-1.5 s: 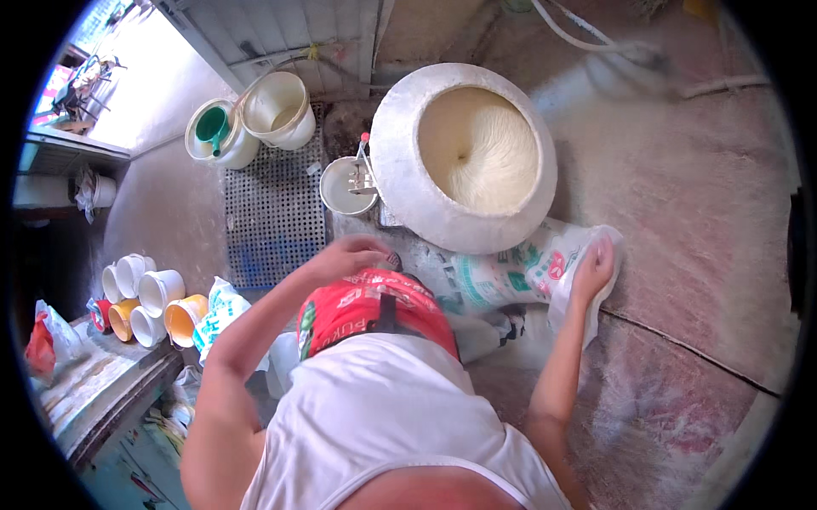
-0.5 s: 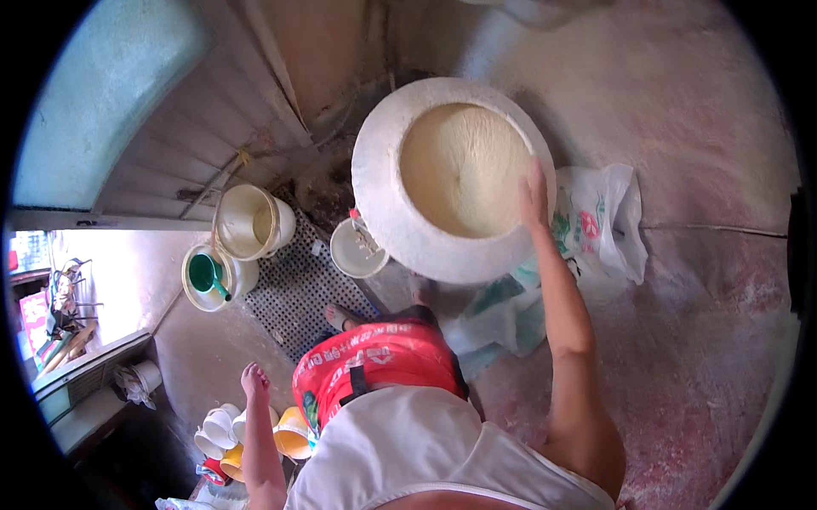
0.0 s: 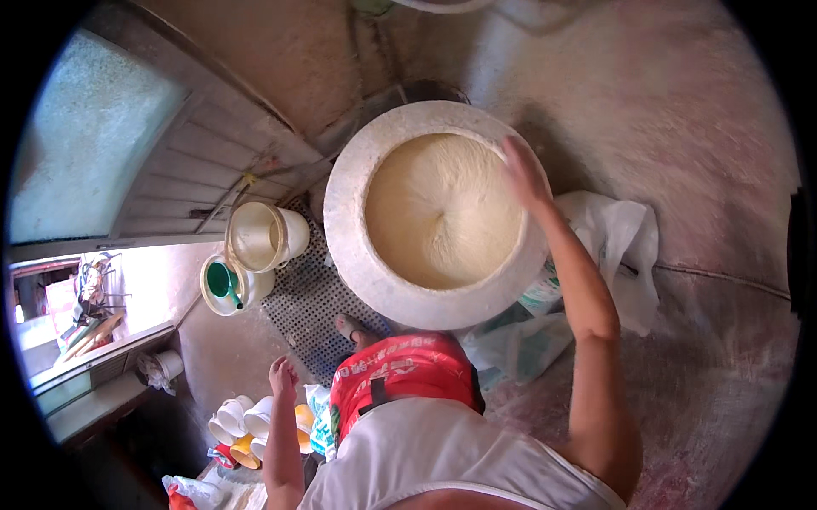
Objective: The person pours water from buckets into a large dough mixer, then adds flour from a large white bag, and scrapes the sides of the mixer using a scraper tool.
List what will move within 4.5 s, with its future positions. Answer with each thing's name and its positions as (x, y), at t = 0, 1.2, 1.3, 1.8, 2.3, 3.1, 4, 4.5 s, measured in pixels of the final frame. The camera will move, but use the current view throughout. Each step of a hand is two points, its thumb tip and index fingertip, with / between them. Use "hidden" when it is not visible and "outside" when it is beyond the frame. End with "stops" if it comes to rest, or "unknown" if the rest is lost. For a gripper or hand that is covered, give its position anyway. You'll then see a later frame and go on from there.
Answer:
green plastic water scoop: (221, 280) (221, 280) (221, 280) (225, 284) (233, 281) (216, 285) (301, 253) (490, 249)
left hand: (285, 362)/(285, 357) (297, 405)/(298, 403) (298, 409)/(299, 408) (292, 400)/(293, 398) (290, 403)/(292, 401) (280, 401)/(282, 399) (256, 370)/(256, 364) (269, 340)/(271, 333)
right hand: (510, 165)/(513, 137) (245, 297)/(240, 284) (247, 293)/(244, 282) (243, 287)/(247, 281) (248, 286)/(255, 285) (238, 296)/(241, 296) (353, 301)/(364, 306) (498, 288)/(500, 296)

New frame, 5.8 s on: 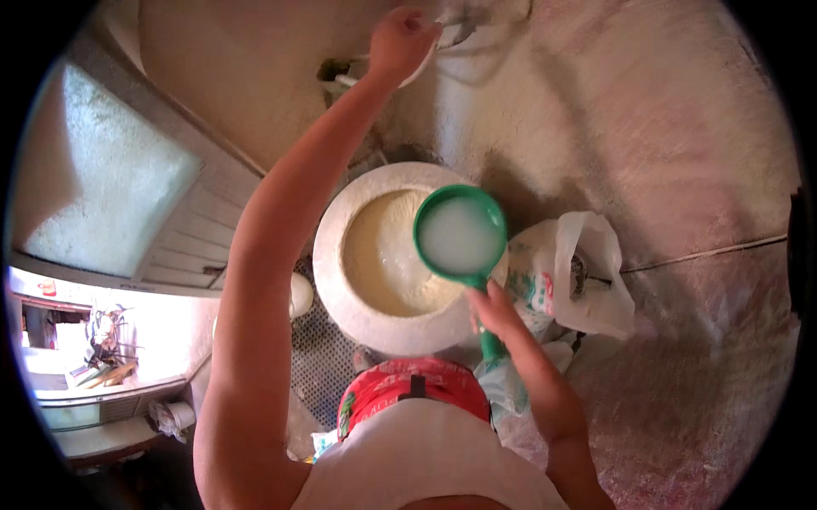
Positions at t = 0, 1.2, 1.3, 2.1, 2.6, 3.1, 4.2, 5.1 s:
left hand: (433, 28)/(421, 17) (479, 2)/outside (428, 20)/(419, 1) (276, 414)/(276, 410) (293, 405)/(292, 400) (304, 428)/(302, 422) stops

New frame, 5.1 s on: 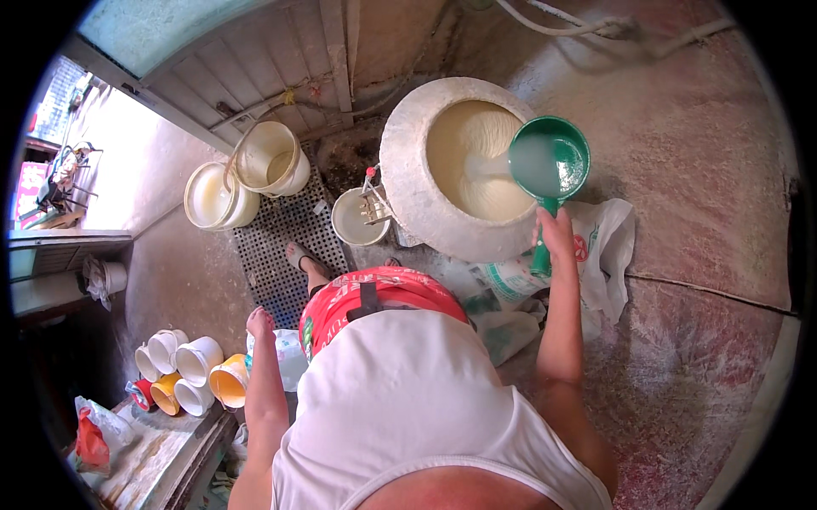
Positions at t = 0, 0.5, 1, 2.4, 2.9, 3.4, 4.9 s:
green plastic water scoop: (549, 161) (542, 157) (538, 157) (526, 100) (248, 158) (221, 190) (218, 195)
left hand: (262, 311)/(262, 304) (265, 314)/(265, 306) (266, 312)/(265, 304) (264, 320)/(263, 315) (260, 344)/(260, 340) (245, 326)/(246, 325) (248, 328)/(249, 326)
right hand: (538, 208)/(542, 212) (536, 210)/(538, 211) (534, 209)/(540, 205) (503, 168)/(515, 163) (266, 195)/(273, 188) (230, 203)/(235, 200) (229, 207)/(232, 208)

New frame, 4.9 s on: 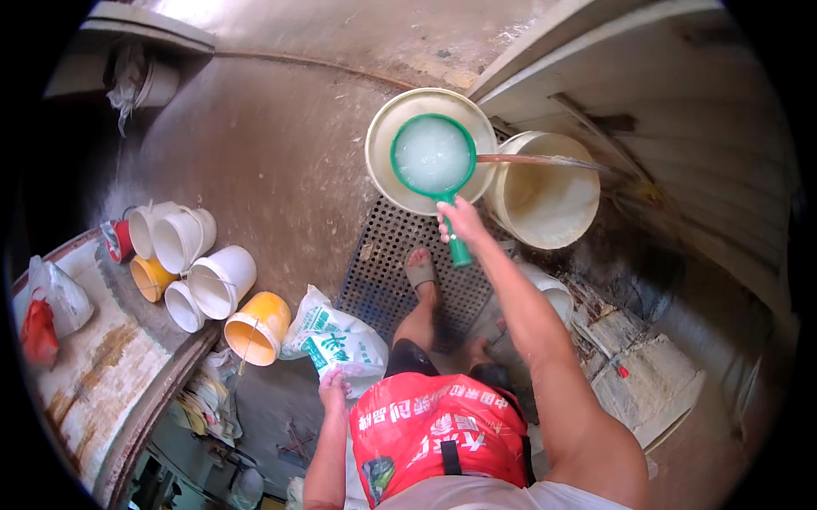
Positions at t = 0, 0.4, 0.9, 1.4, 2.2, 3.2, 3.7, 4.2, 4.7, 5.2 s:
green plastic water scoop: (433, 158) (534, 251) (687, 494) outside outside outside outside outside outside outside
left hand: (340, 376)/(341, 370) (323, 369)/(324, 362) (358, 380)/(359, 366) (396, 404)/(399, 390) (402, 411)/(404, 397) (402, 412)/(405, 398) (407, 410)/(410, 396) (415, 405)/(418, 391) stops
right hand: (441, 206)/(441, 205) (522, 334)/(522, 323) outside outside outside outside outside outside outside outside

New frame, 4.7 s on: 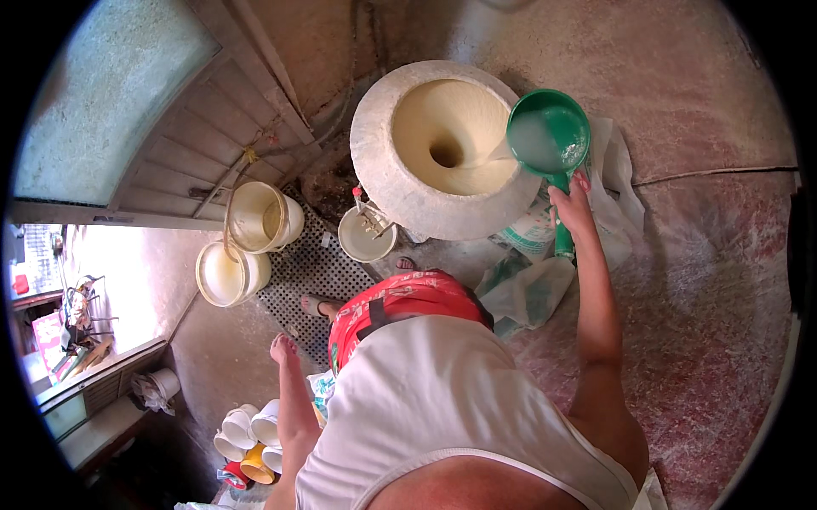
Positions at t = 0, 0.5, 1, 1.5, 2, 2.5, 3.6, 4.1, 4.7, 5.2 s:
green plastic water scoop: (549, 135) (547, 131) (548, 127) (535, 120) (382, 105) (234, 245) (229, 273) (232, 271) (221, 261) (299, 154)
left hand: (284, 336)/(282, 331) (285, 338)/(283, 332) (284, 334)/(282, 328) (283, 332)/(281, 327) (286, 359)/(284, 354) (285, 380)/(283, 376) (326, 397)/(327, 395) (320, 388)/(321, 387) (292, 388)/(293, 386) (260, 371)/(259, 366)
right hand: (551, 188)/(556, 184) (550, 185)/(558, 174) (550, 182)/(566, 164) (546, 184)/(562, 159) (402, 184)/(412, 164) (267, 282)/(273, 271) (242, 281)/(243, 271) (243, 278)/(245, 276) (241, 277)/(241, 275) (325, 222)/(328, 218)

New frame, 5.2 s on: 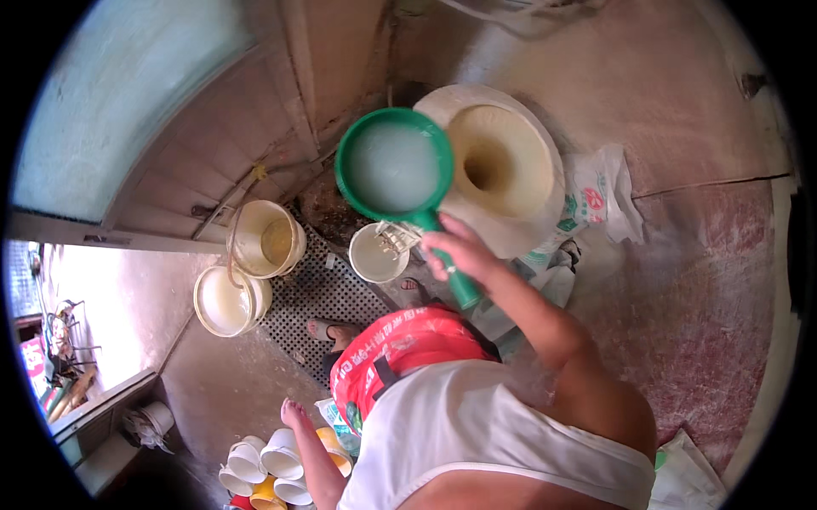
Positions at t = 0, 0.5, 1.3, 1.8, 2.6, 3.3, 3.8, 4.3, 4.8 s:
green plastic water scoop: (396, 167) (537, 156) (552, 168) (562, 167) (524, 157) (259, 266) (230, 273) (230, 299) (229, 306)
left hand: (290, 401)/(287, 395) (310, 359)/(306, 353) (317, 360)/(313, 354) (321, 362)/(317, 355) (326, 376)/(321, 370) (331, 418)/(329, 414) (326, 415)/(325, 412) (324, 415)/(323, 412) (303, 420)/(304, 421)
right hand: (429, 237)/(426, 233) (545, 201)/(545, 196) (563, 219)/(561, 207) (569, 218)/(569, 211) (545, 219)/(537, 211) (286, 290)/(288, 286) (257, 293)/(250, 272) (245, 302)/(245, 300) (304, 279)/(302, 267)

